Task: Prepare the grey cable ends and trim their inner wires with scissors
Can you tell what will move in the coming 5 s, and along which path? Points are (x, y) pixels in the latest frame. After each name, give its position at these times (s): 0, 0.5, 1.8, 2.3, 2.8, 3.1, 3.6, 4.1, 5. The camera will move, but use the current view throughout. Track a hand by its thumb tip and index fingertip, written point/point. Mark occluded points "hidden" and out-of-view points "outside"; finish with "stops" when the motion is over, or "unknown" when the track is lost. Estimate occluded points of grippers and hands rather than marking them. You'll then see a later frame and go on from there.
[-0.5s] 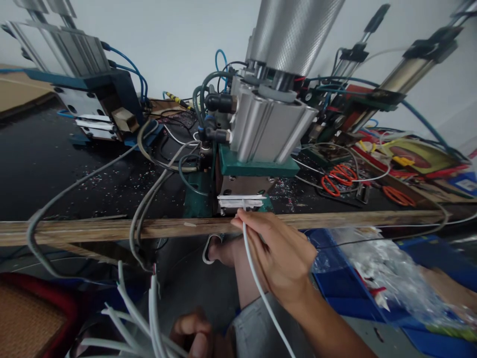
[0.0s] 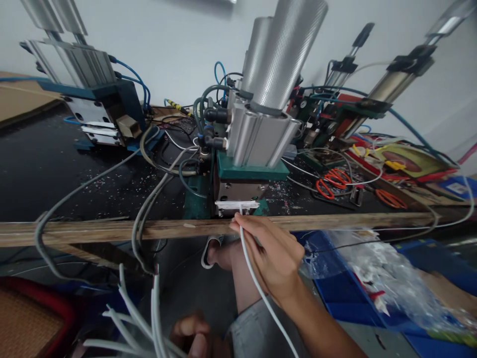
single grey cable: (262, 294) outside hidden hidden hidden hidden hidden hidden hidden
right hand: (241, 225)/(232, 221) (263, 326)/(258, 334) (370, 307)/(357, 295) outside outside outside outside outside outside

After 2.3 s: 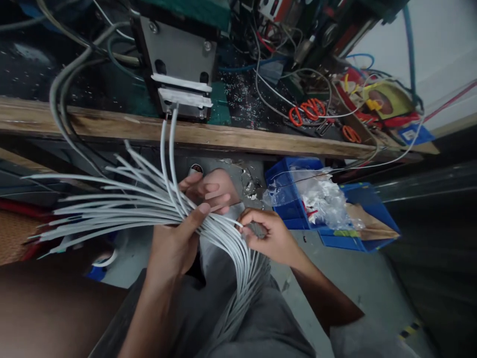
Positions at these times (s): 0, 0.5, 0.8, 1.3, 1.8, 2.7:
bundle of grey cables: (177, 211) (159, 219) (154, 236) (154, 247) (145, 248) hidden
single grey cable: (238, 226) (306, 243) (266, 243) (241, 253) (231, 249) (222, 252)
left hand: (213, 200)/(197, 175) (199, 213)/(211, 205) (201, 213)/(210, 229) (208, 219)/(209, 225) (206, 227)/(206, 229) unknown
right hand: (244, 228)/(243, 234) (436, 172)/(396, 195) (292, 197)/(270, 207) (217, 228)/(223, 254) (208, 236)/(216, 266) (208, 238)/(210, 256)

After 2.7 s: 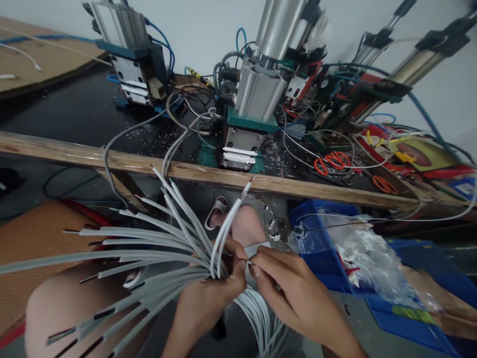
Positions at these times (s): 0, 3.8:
single grey cable: (265, 283) (246, 252)
right hand: (253, 268)/(254, 286) (250, 249)/(231, 241)

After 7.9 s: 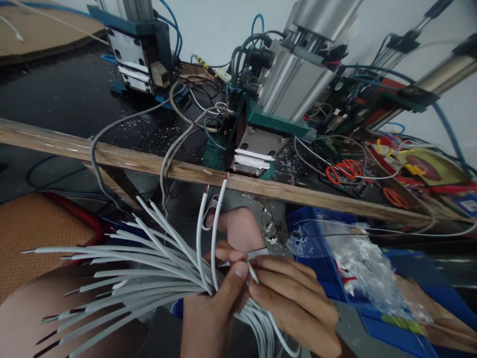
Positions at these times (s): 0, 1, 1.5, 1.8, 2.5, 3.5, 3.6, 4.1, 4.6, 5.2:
bundle of grey cables: (194, 280) (231, 262) (234, 269) (222, 275) (203, 310) (200, 318) (199, 317) (202, 311) (199, 292) (197, 295)
single grey cable: (274, 324) (304, 328) hidden hidden hidden hidden hidden hidden hidden hidden
single grey cable: hidden hidden (294, 284) outside (275, 302) (266, 307) (266, 306) (265, 295) (279, 301) (257, 288)
left hand: (242, 259)/(238, 259) (259, 254)/(253, 241) (279, 269)/(257, 237) (256, 260)/(253, 248) (252, 286)/(240, 275) (244, 281)/(252, 287) (240, 279)/(246, 286) (241, 275)/(237, 273) (257, 283)/(247, 283) (239, 262)/(230, 268)
right hand: (267, 299)/(253, 286) (301, 302)/(289, 301) (295, 286)/(296, 298) (426, 297)/(397, 299) (277, 304)/(276, 330) (259, 301)/(246, 309) (257, 299)/(243, 305) (260, 287)/(246, 298) (260, 295)/(258, 312) (248, 278)/(235, 286)

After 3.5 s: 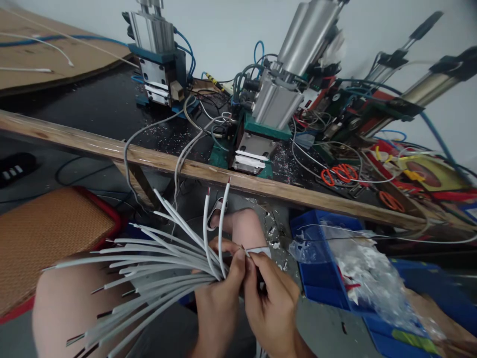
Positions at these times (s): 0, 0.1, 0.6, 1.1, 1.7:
bundle of grey cables: (205, 271) (204, 270) (206, 271) (204, 255) (203, 258)
single grey cable: (255, 266) (254, 266) (255, 261) (265, 265) (249, 255)
left hand: (239, 247)/(245, 254) (236, 246)/(241, 254) (237, 246)/(235, 248) (249, 250)/(242, 254) (236, 235)/(229, 244)
right hand: (250, 262)/(240, 269) (248, 261)/(237, 266) (251, 253)/(240, 261) (251, 260)/(249, 274) (242, 248)/(232, 253)

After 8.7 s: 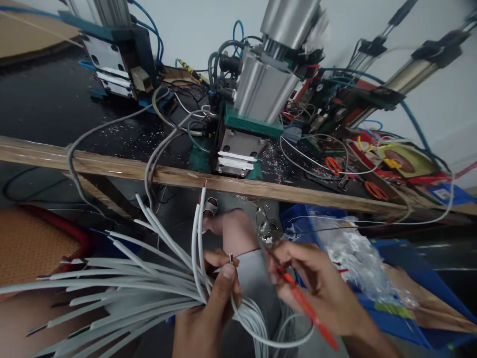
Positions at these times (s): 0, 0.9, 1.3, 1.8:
bundle of grey cables: (186, 296) (182, 310) stops
single grey cable: (268, 342) (254, 348) (263, 350) (266, 356)
orange-handled scissors: (300, 298) (264, 288) (263, 284) (266, 281)
left hand: (231, 261)/(229, 268) (232, 269)/(222, 278) (226, 272)/(216, 278) (235, 270)/(228, 284)
right hand: (278, 284)/(284, 284) (248, 285)/(257, 285) (248, 284)/(255, 280) (254, 282)/(259, 274)

